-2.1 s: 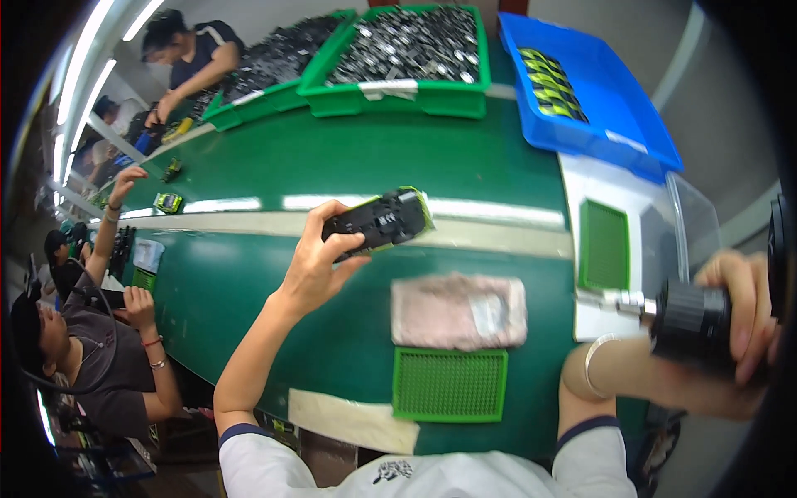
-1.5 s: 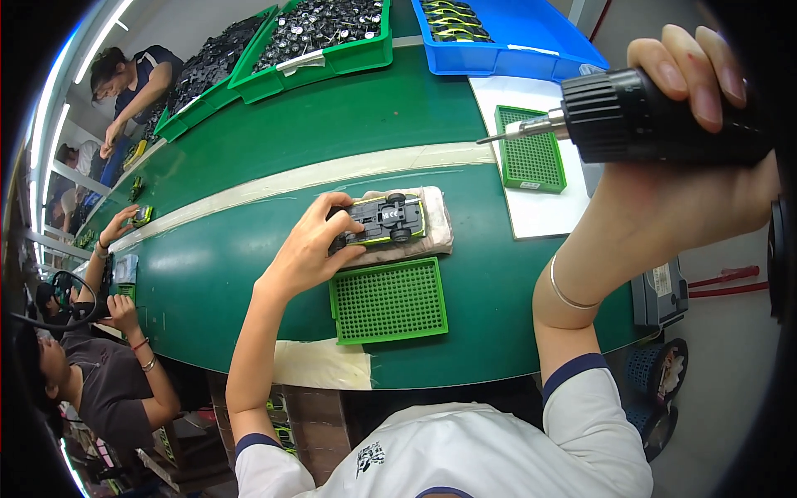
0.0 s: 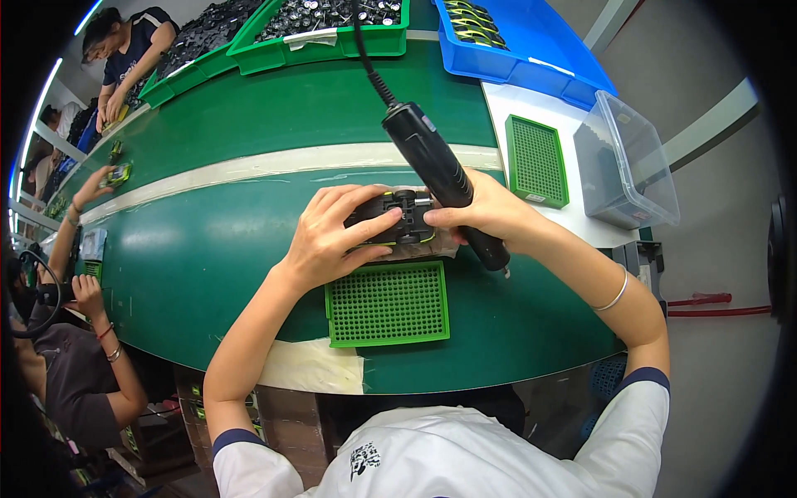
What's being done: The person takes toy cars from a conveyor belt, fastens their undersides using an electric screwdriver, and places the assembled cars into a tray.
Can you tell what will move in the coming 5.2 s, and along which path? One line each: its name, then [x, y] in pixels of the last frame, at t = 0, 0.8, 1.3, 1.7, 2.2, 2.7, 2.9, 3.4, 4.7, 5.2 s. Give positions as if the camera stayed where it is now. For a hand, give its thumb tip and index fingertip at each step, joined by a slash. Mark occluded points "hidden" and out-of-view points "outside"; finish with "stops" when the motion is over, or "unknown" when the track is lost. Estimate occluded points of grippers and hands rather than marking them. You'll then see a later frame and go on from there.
black electric screwdriver: [446, 184] [463, 175] [554, 174] [521, 181] [517, 186] [547, 192] [565, 209] [568, 216] [513, 119] [546, 197]
green and black toy car: [389, 218] [390, 221] [379, 220] [381, 219] [382, 220] [372, 220] [372, 220] [372, 220] [384, 224] [368, 221]
left hand: [382, 249]/[399, 215] [385, 250]/[390, 215] [373, 249]/[379, 210] [382, 247]/[384, 209] [378, 250]/[385, 208] [409, 285]/[398, 262] [420, 289]/[407, 276] [419, 287]/[412, 279] [381, 248]/[390, 213] [347, 253]/[346, 189]
right hand: [428, 225]/[429, 193] [446, 208]/[446, 179] [631, 233]/[513, 116] [545, 252]/[466, 162] [532, 261]/[456, 174] [594, 283]/[478, 155] [624, 320]/[506, 157] [619, 339]/[508, 163] [527, 189]/[447, 110] [569, 287]/[472, 181]

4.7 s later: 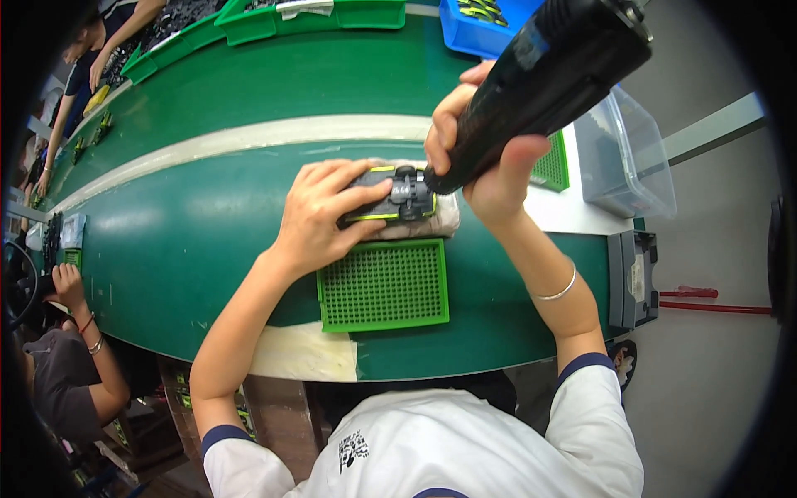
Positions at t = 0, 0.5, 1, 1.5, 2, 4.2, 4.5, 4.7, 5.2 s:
black electric screwdriver: [536, 90] [567, 173] [547, 167] [558, 89] [303, 50] hidden [585, 45] [590, 47] [603, 51]
green and black toy car: [381, 194] [363, 192] [368, 192] [360, 194] [348, 200] [136, 273] [136, 271] [136, 270] [124, 261]
left hand: [374, 221]/[385, 184] [338, 226]/[339, 157] [328, 232]/[316, 178] [327, 219]/[310, 196] [332, 223]/[308, 201] [143, 293]/[113, 267] [156, 291]/[133, 264] [156, 290]/[132, 265] [142, 283]/[114, 254]
right hand: [553, 162]/[458, 76] [588, 267]/[485, 151] [561, 251]/[472, 155] [662, 203]/[512, 24] [304, 113]/[270, 70] unknown

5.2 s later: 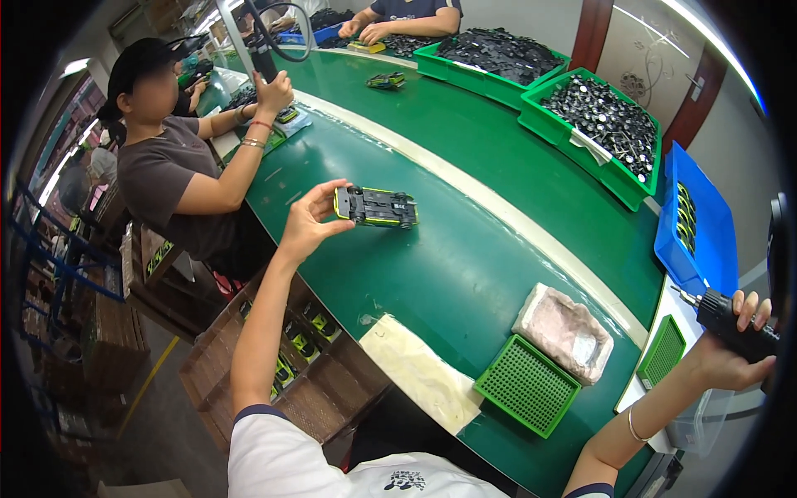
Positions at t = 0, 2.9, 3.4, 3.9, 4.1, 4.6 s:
black electric screwdriver: [732, 324] hidden hidden hidden [749, 359] [746, 356]
green and black toy car: [375, 207] [237, 317] [237, 338] [230, 347] stops
left hand: [347, 226]/[342, 182] [256, 323]/[224, 268] [241, 325]/[218, 331] [424, 214]/[419, 207] [515, 225]/[512, 221] [516, 233]/[517, 229]

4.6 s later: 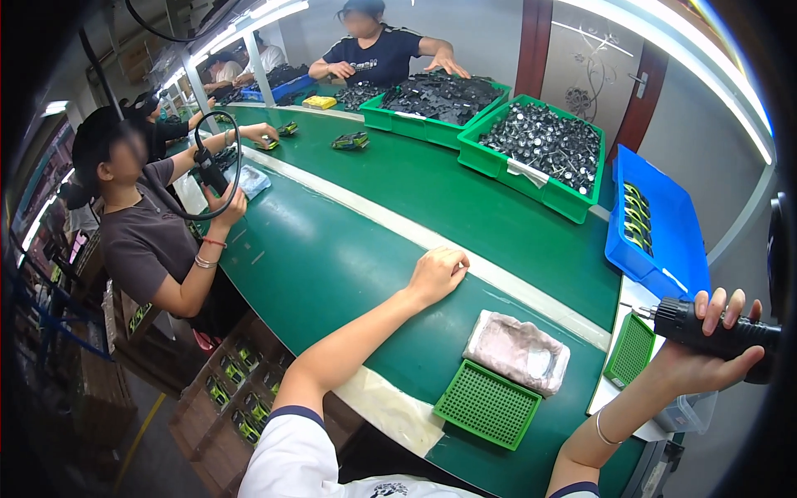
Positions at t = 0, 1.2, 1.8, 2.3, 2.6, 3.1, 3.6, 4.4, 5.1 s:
black electric screwdriver: [710, 332] [701, 332] [677, 308] [683, 301] [661, 334] [635, 355] [614, 369] [622, 384] [639, 322]
green and black toy car: [350, 142] [350, 142] [362, 140] [502, 260] [526, 346] stops
left hand: [463, 269]/[463, 266] [374, 179]/[367, 168] [362, 148]/[354, 140] [482, 283]/[482, 262] [502, 363]/[513, 345] [502, 365]/[519, 344] stops
right hand: [756, 355]/[751, 295] [748, 350]/[747, 300] [718, 310]/[720, 281] [742, 315]/[723, 256] [695, 356]/[663, 286] [647, 399]/[621, 318] [616, 433]/[596, 340] [637, 448]/[617, 345] [661, 361]/[623, 295]

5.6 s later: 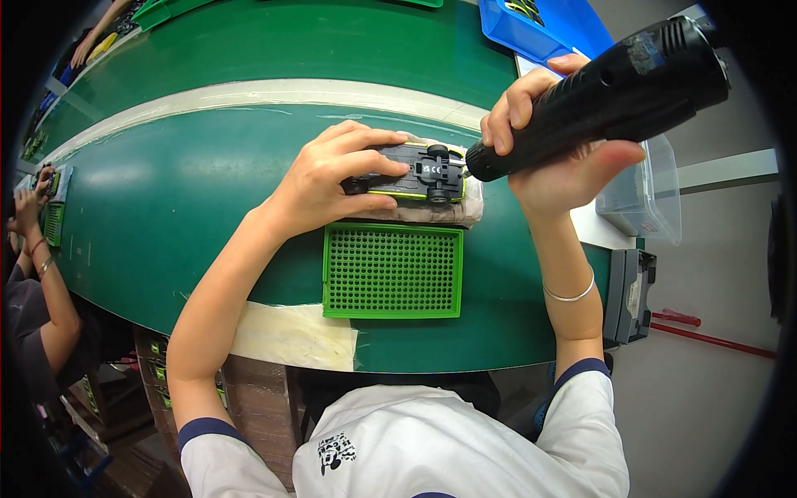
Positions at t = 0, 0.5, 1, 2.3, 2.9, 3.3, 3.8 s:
black electric screwdriver: [598, 102] [586, 186] [600, 188] [353, 21] [397, 19] [697, 117] [694, 115]
green and black toy car: [406, 173] [404, 171] [390, 171] [378, 178] [388, 176] [440, 134] [171, 75]
left hand: [383, 202]/[400, 168] [382, 202]/[397, 163] [339, 199]/[335, 155] [346, 201]/[324, 166] [348, 198]/[336, 147] [411, 149]/[407, 72] [172, 88]/[185, 64]
right hand: [661, 185]/[558, 58] [622, 303]/[517, 158] [641, 297]/[533, 144] [441, 32]/[310, 19] [596, 75]/outside unknown

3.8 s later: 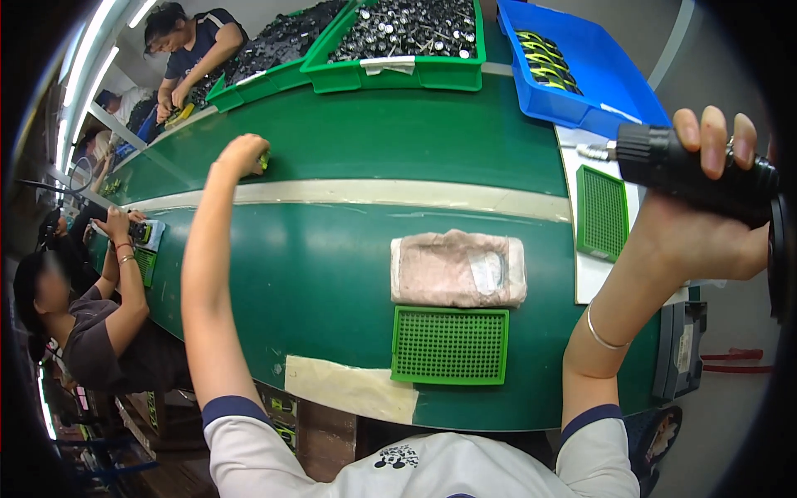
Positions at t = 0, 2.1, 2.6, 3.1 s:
black electric screwdriver: [691, 168] hidden hidden [718, 212]
green and black toy car: [258, 161] [199, 319] [211, 287] [351, 214]
left hand: [260, 173]/[269, 151] [204, 328]/[147, 302] [212, 308]/[173, 248] [350, 229]/[323, 156]

